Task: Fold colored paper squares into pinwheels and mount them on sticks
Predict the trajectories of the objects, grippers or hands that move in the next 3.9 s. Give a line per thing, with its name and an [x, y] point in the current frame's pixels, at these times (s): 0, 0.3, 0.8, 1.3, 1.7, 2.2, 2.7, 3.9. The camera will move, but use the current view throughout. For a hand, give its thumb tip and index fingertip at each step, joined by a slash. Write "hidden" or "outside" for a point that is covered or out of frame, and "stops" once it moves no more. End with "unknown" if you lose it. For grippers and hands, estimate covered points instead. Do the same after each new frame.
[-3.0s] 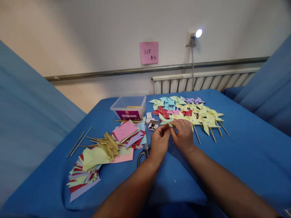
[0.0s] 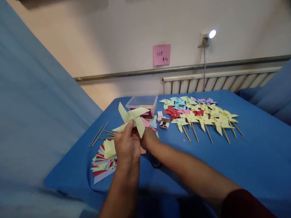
pale green paper pinwheel: [132, 119] [139, 111] [144, 114] [163, 120] [166, 121] stops
wooden stick: hidden [154, 121] [156, 128] [172, 135] stops
left hand: [134, 120]/[133, 121] [142, 112]/[141, 112] [147, 114]/[145, 114] [164, 121]/[164, 123] [167, 122]/[165, 122] stops
right hand: [138, 134]/[136, 132] [155, 127]/[156, 128] [159, 127]/[159, 129] [169, 126]/[166, 127] [168, 126]/[169, 129] [168, 127]/[169, 129] stops

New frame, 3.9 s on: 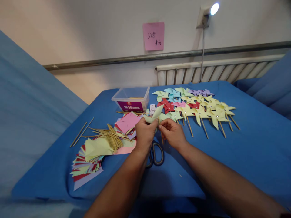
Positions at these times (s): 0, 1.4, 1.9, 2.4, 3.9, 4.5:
pale green paper pinwheel: [157, 118] [161, 119] [163, 121] stops
wooden stick: [162, 134] [165, 134] [161, 139] [160, 140] [167, 139] [167, 138]
left hand: [158, 119]/[155, 119] [164, 121]/[158, 118] [166, 125]/[160, 120] [167, 124]/[161, 120] [166, 124]/[160, 120] [166, 123]/[159, 120]
right hand: [158, 126]/[160, 128] [166, 118]/[168, 114] [164, 121]/[165, 123] stops

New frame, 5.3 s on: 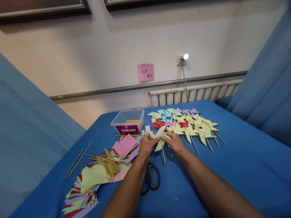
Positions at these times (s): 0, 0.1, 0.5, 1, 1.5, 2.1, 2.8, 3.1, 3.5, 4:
pale green paper pinwheel: [160, 137] [159, 137] [155, 138] [148, 134] [157, 129] [152, 134] [157, 138] stops
wooden stick: [163, 152] [162, 153] [158, 154] [155, 143] [160, 146] [155, 151] [156, 155] stops
left hand: [162, 137]/[157, 135] [161, 138]/[157, 136] [155, 138]/[152, 135] [149, 134]/[145, 132] [146, 133]/[144, 132] [151, 135]/[150, 133] [157, 138]/[156, 135] [158, 139]/[157, 135] stops
right hand: [161, 137]/[161, 138] [159, 138]/[161, 139] [156, 142]/[159, 140] [154, 143]/[158, 146] [158, 140]/[158, 142] [153, 146]/[153, 147] [160, 139]/[159, 135] [161, 138]/[160, 136] [164, 135]/[163, 134] [166, 132]/[168, 134]

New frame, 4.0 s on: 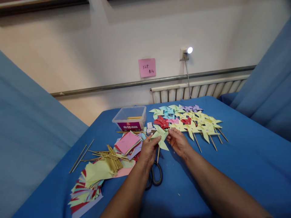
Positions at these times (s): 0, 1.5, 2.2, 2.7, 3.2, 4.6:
pale green paper pinwheel: [161, 136] [157, 135] stops
left hand: [162, 137]/[161, 133] [158, 136]/[156, 134] [158, 136]/[156, 135] [158, 136]/[155, 134] [157, 136]/[154, 136] [157, 136]/[156, 133]
right hand: [169, 130]/[170, 131] [156, 145]/[157, 135] [157, 142]/[158, 133] [159, 142]/[158, 133] [161, 141]/[162, 134] [164, 134]/[163, 136]

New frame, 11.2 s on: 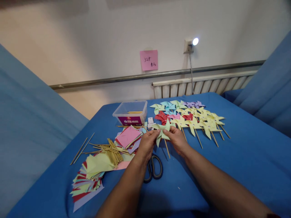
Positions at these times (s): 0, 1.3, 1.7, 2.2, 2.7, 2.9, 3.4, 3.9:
pale green paper pinwheel: [162, 131] [154, 129] [154, 127] [159, 123] [230, 119] [229, 123] [225, 124] [225, 129]
wooden stick: [167, 148] [157, 144] [157, 142] [164, 138] [233, 132] [233, 135] [232, 135] [233, 142]
left hand: [161, 130]/[162, 134] [155, 128]/[154, 127] [154, 127]/[152, 127] [159, 127]/[156, 124] [163, 129]/[161, 127] [165, 130]/[163, 128] [166, 132]/[164, 130] [168, 137]/[166, 135]
right hand: [163, 130]/[162, 129] [154, 144]/[157, 142] [153, 142]/[157, 141] [158, 137]/[162, 139] [229, 130]/[228, 134] [231, 134]/[231, 137] [230, 134]/[229, 137] [173, 133]/[172, 134]

